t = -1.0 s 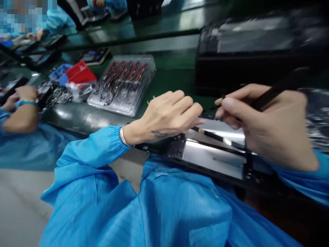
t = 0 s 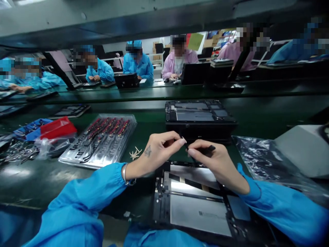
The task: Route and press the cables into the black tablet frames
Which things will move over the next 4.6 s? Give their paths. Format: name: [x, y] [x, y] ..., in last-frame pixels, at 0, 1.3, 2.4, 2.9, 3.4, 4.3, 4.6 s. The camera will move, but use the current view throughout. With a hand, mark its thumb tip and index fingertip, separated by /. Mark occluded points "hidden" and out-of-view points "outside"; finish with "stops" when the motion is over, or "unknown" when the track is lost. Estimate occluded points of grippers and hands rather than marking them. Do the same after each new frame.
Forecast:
black tablet frame: [202, 202] [202, 195] [202, 198] [202, 201] [202, 198] [202, 196] outside
black tweezers: [206, 149] [228, 170] [223, 169] [223, 170] [233, 242] [290, 219] [288, 212]
thin black flex cable: [186, 145] [203, 171] [205, 169] [207, 169] [204, 170] hidden hidden
left hand: [187, 140]/[183, 145] [187, 174]/[190, 172] [188, 176]/[196, 168] [195, 171]/[204, 169] [199, 160]/[203, 162] [210, 156]/[204, 149] [224, 154]/[205, 151]
right hand: [188, 147]/[189, 153] [216, 171]/[217, 173] [215, 169]/[220, 174] [216, 170]/[219, 173] outside/[200, 224] [261, 232]/[241, 220] unknown

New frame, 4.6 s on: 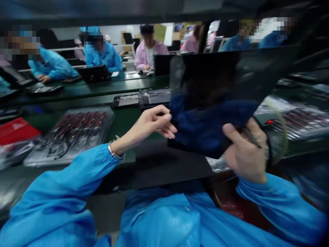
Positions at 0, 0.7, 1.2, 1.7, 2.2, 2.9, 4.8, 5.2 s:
black tablet frame: [218, 103] [191, 138] [192, 136] [192, 134] [180, 141] [177, 161] [130, 98] [130, 98]
black tablet frame: [154, 97] [154, 97] [154, 97] [154, 97] [154, 97] [154, 97] [165, 95] [155, 141]
black tweezers: [215, 143] [218, 140] [218, 140] [217, 140] [213, 136] [183, 171] [204, 96] [261, 115]
left hand: [176, 115]/[168, 120] [167, 127]/[163, 135] [167, 127]/[163, 135] [168, 125]/[163, 135] [167, 128]/[163, 124] [136, 147]/[138, 143] [144, 89]/[142, 86] [137, 123]/[133, 106]

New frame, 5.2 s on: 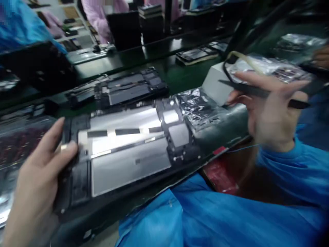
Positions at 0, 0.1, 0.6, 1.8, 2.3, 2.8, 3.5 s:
black tablet frame: [129, 152] [137, 163] [139, 169] [139, 169] [145, 165] [151, 160] [159, 166]
black tweezers: [265, 94] [270, 113] [244, 117] [282, 136] outside outside [153, 123]
left hand: [85, 144]/[68, 116] [107, 155]/[90, 136] [129, 153]/[120, 123] [225, 132]/[227, 125] outside [157, 133]/[156, 128] [131, 147]/[139, 144]
right hand: [288, 78]/[239, 73] [252, 102]/[237, 103] [227, 120]/[224, 118] [259, 134]/[254, 131] outside outside [145, 131]/[146, 133]

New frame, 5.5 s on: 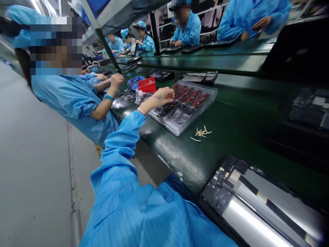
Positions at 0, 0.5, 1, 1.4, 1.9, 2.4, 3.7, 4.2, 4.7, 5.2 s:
thin black flex cable: hidden hidden [263, 113] [323, 156] [316, 163] [283, 150] [292, 154] [309, 168] [313, 172] [316, 177]
cream paper backing strip: hidden hidden hidden outside [328, 163] hidden [192, 175] [192, 175] [187, 176] [207, 131]
left hand: [170, 101]/[172, 99] [173, 104]/[175, 104] [249, 112]/[249, 114] [298, 211]/[303, 210] [298, 171]/[279, 166] [205, 126]/[202, 128] [317, 161]/[324, 177] [303, 185]/[279, 178] [192, 175]/[191, 169] [204, 126]/[209, 126]

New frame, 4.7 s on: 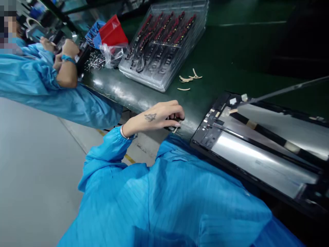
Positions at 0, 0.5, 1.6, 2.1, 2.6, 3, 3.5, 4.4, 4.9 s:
black tablet frame: [267, 151] [267, 151] [267, 151] [267, 151] [267, 151] [267, 151] [267, 151] [283, 151] [282, 152]
thin black flex cable: outside outside hidden outside [292, 111] hidden hidden [324, 123] [321, 124]
cream paper backing strip: [176, 128] [193, 72] hidden hidden hidden hidden hidden hidden hidden
left hand: [182, 126]/[181, 121] [189, 68]/[197, 66] unknown

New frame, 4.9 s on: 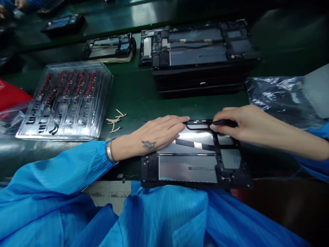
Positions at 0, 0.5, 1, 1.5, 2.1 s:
black tweezers: [225, 123] [226, 121] [222, 123] [218, 123] [259, 115]
left hand: [178, 135]/[182, 134] [179, 136]/[183, 131] [175, 133]/[188, 127] [181, 132]/[191, 127] [152, 66]/[162, 62]
right hand: [211, 126]/[210, 127] [210, 126]/[212, 125] [208, 127]/[217, 132] [210, 127]/[216, 130] [236, 102]/[229, 108]

